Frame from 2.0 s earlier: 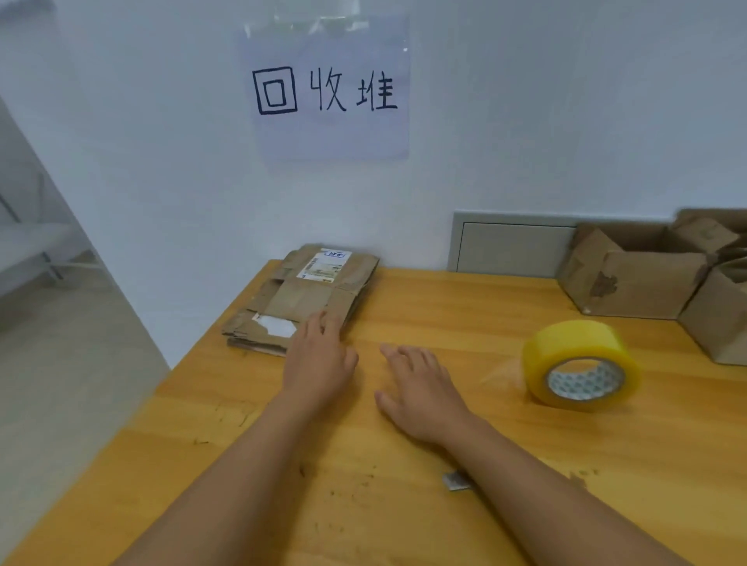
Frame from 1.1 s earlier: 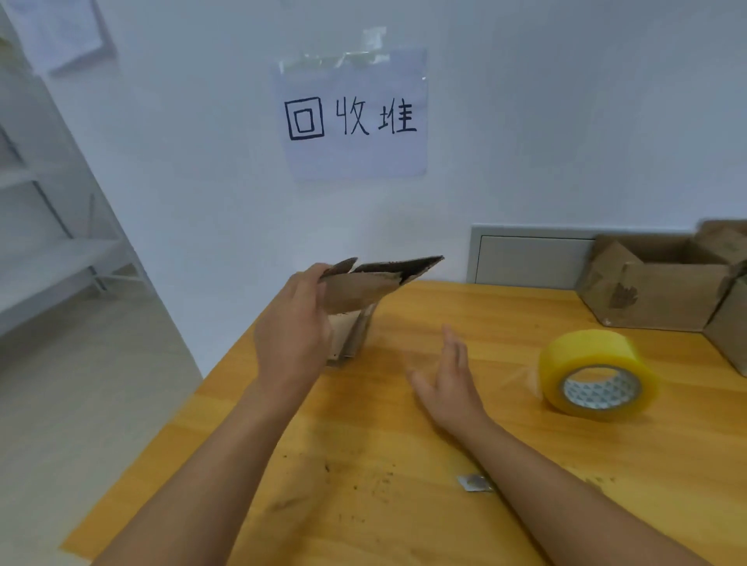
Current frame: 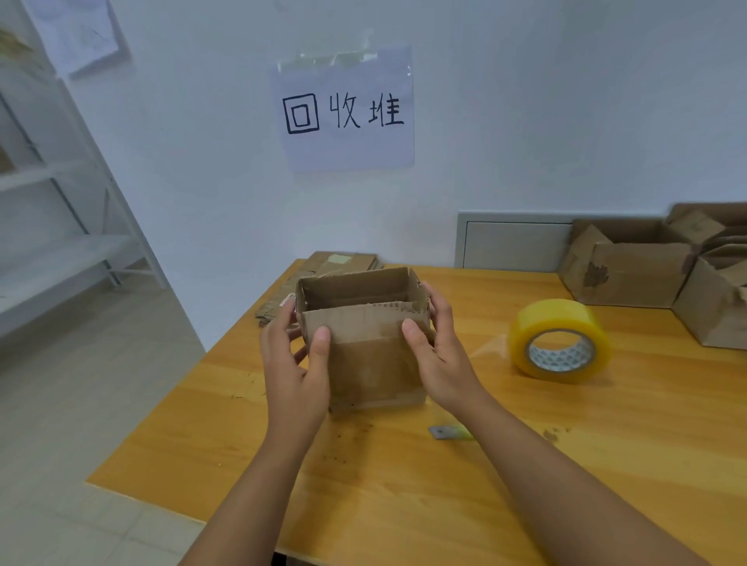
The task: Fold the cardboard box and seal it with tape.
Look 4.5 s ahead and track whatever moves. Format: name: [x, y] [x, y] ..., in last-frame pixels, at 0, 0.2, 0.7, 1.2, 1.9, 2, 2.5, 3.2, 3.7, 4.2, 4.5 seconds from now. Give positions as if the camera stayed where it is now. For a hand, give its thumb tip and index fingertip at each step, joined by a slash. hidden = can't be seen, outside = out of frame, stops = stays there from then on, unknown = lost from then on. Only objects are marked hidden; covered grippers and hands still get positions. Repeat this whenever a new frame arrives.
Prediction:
small brown cardboard box: [364, 341] [362, 328] [366, 356] [366, 361] [365, 363] [365, 363] [369, 366] [370, 365] [374, 363] [383, 356] [384, 356]
yellow packing tape roll: [558, 341] [558, 341] [558, 341] [558, 341] [558, 341] [558, 341] [558, 341] [558, 341] [558, 341] [563, 339] [561, 313]
left hand: [323, 327]/[293, 295] [316, 318]/[293, 285] [326, 349]/[301, 311] [352, 368]/[334, 340] [332, 348]/[312, 317] [331, 348]/[304, 306] [333, 345]/[332, 327] [363, 356]/[342, 332] [384, 374]/[358, 330] [390, 373]/[364, 335] [393, 366]/[366, 329]
right hand: [406, 323]/[420, 284] [400, 304]/[413, 270] [400, 344]/[414, 300] [397, 357]/[406, 310] [402, 340]/[416, 309] [399, 339]/[424, 295] [401, 343]/[397, 325] [390, 359]/[390, 326] [498, 317]/[516, 299] [516, 331]/[540, 307] [536, 282]/[561, 277]

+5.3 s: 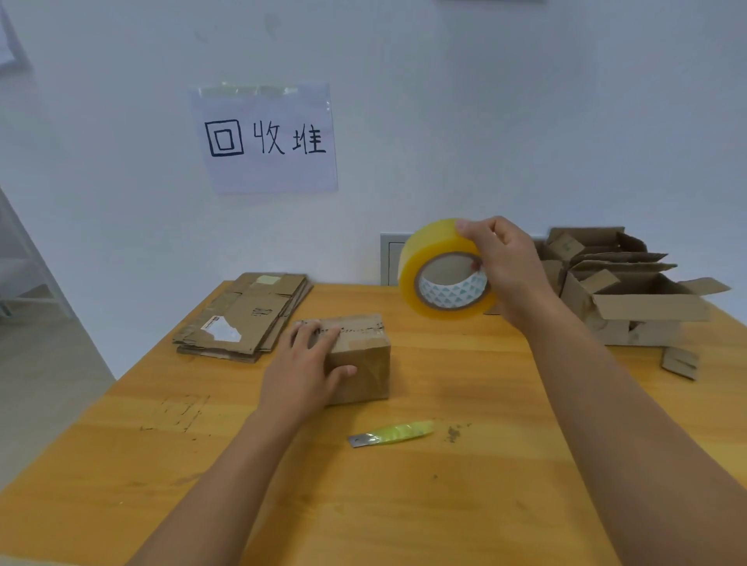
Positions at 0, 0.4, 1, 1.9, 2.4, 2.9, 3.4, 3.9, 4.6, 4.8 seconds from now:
small brown cardboard box: [342, 359] [366, 354] [371, 355] [365, 357] stops
yellow packing tape roll: [449, 270] [387, 242] [348, 250] [379, 285] [375, 280] [310, 247] [316, 268] [332, 282] stops
left hand: [353, 363]/[334, 327] [353, 338]/[351, 332] [353, 341]/[343, 314] [316, 317]/[321, 312] [350, 335]/[337, 302] [333, 334]/[314, 306] [336, 336]/[299, 311] [312, 322]/[308, 311] [305, 327]/[301, 311] [308, 328]/[305, 311]
right hand: [458, 217]/[464, 240] [409, 193]/[410, 214] [388, 217]/[382, 228] [418, 263]/[410, 270] [412, 256]/[405, 264] [351, 215]/[350, 230] [361, 239]/[355, 246] [378, 256]/[372, 264] stops

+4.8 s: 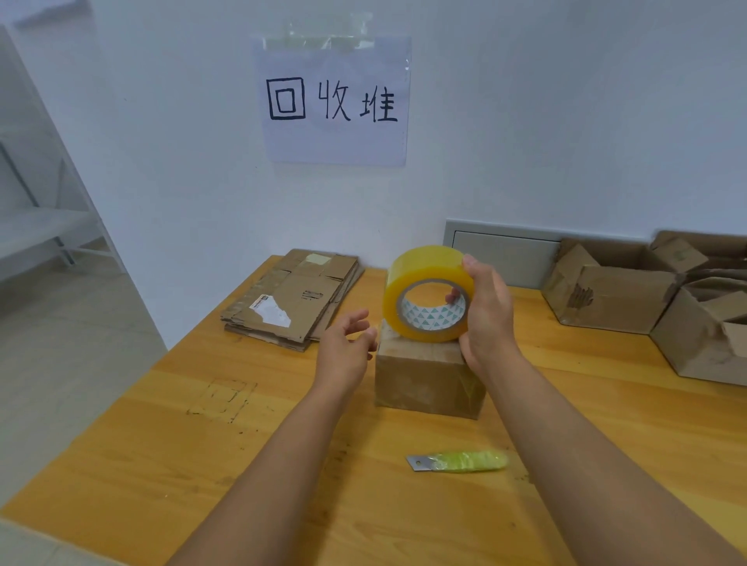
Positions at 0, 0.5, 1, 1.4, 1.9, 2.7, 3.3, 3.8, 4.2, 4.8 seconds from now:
yellow packing tape roll: [430, 294] [426, 295] [437, 298] [502, 299] [502, 301] [533, 315] stops
left hand: [369, 325]/[366, 304] [397, 335]/[382, 318] [424, 343]/[417, 313] [424, 342]/[403, 299] [445, 340]/[429, 297] [441, 341]/[429, 305] [461, 343]/[439, 305] [464, 348]/[446, 309] [492, 361]/[448, 306] [491, 365]/[461, 312]
right hand: [463, 259]/[453, 264] [467, 244]/[444, 275] [452, 314]/[456, 281] [511, 310]/[523, 280] [497, 323]/[513, 295] [555, 316]/[553, 290] [551, 333]/[557, 311] [548, 332]/[556, 310] [548, 332]/[556, 297] [535, 340]/[550, 317]

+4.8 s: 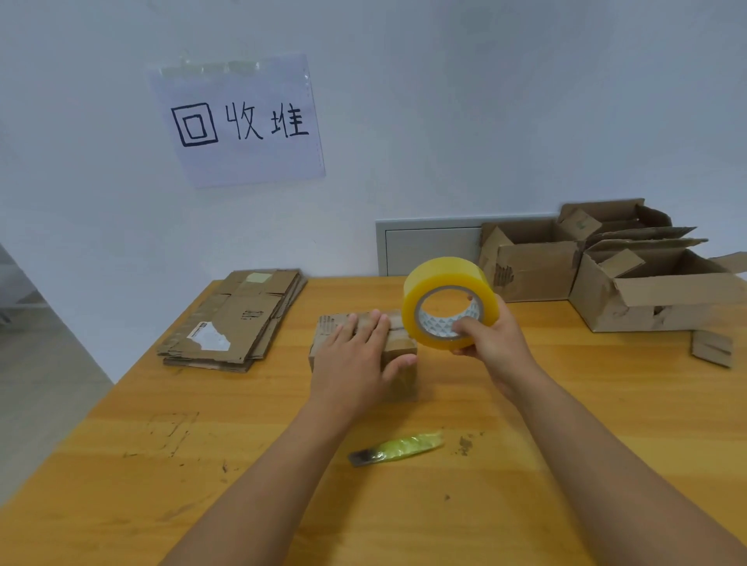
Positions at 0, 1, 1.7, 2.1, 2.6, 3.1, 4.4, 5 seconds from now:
small brown cardboard box: [364, 356] [358, 357] [358, 356] [355, 351] stops
yellow packing tape roll: [449, 303] [469, 328] [512, 352] [547, 352] [567, 355] [555, 353] [548, 352] [580, 352]
yellow-green utility blade: [397, 448] [397, 448] [397, 448] [397, 448] [397, 448] [413, 446] [606, 347] [627, 331]
left hand: [413, 352]/[385, 308] [413, 346]/[412, 309] [411, 344]/[412, 318] [404, 339]/[409, 313] [401, 340]/[403, 312] [401, 341]/[406, 316] [407, 348]/[404, 319] [408, 348]/[404, 316]
right hand: [452, 323]/[461, 299] [482, 341]/[486, 320] [522, 369]/[537, 360] [562, 366]/[580, 355] [553, 364]/[576, 322] [420, 447]/[428, 440] [551, 355]/[602, 333] [606, 362]/[626, 313]

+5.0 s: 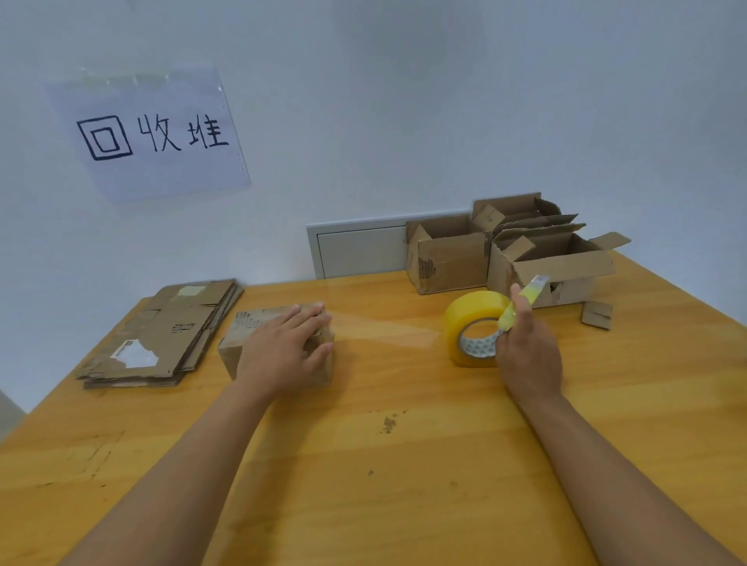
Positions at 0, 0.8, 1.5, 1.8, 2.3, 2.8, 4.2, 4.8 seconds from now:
small brown cardboard box: [278, 347] [273, 346] [272, 345] [272, 344] [271, 342] [272, 343] [277, 325] [276, 328]
yellow packing tape roll: [482, 328] [431, 330] [439, 328] stops
yellow-green utility blade: [518, 306] [431, 297] [370, 319] [360, 326] [352, 322] [344, 332] [350, 449] [350, 449]
left hand: [331, 340]/[329, 312] [327, 342]/[328, 312] [329, 342]/[325, 308] [329, 342]/[325, 311] [328, 342]/[325, 322] [329, 340]/[327, 321] [292, 355]/[307, 328] [281, 351]/[292, 326]
right hand: [506, 335]/[516, 290] [443, 334]/[422, 292] [353, 320]/[355, 315] [347, 328]/[341, 314] [344, 327]/[337, 316] [336, 333]/[328, 324] [342, 332]/[330, 313] [309, 325]/[298, 311]

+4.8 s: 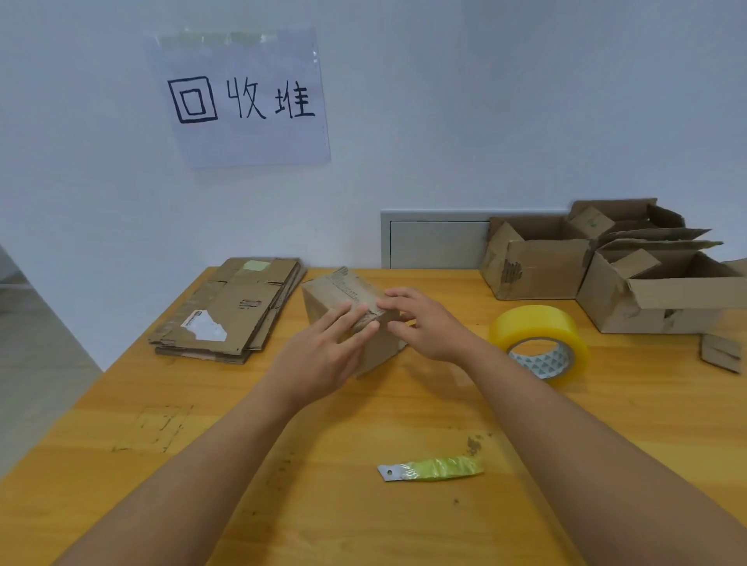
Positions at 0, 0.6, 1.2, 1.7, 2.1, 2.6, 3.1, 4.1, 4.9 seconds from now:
small brown cardboard box: [354, 321] [366, 321] [370, 337] [368, 336] [377, 337] [372, 339] [371, 337] [362, 333] [362, 333]
yellow packing tape roll: [538, 345] [538, 345] [538, 345] [538, 345] [538, 345] [538, 345] [538, 345] [548, 348] [572, 348]
left hand: [360, 347]/[372, 322] [363, 321]/[358, 316] [365, 349]/[360, 335] [358, 345]/[362, 340] [356, 323]/[363, 320] [364, 317]/[367, 292] [366, 346]/[368, 332] [453, 367]/[455, 365] [448, 366]/[460, 362]
right hand: [388, 322]/[376, 305] [377, 322]/[377, 308] [375, 343]/[368, 332] [382, 346]/[376, 342] [388, 307]/[379, 284] [381, 315]/[363, 301] [383, 341]/[380, 331] [521, 317]/[534, 312] [544, 311]/[566, 324]

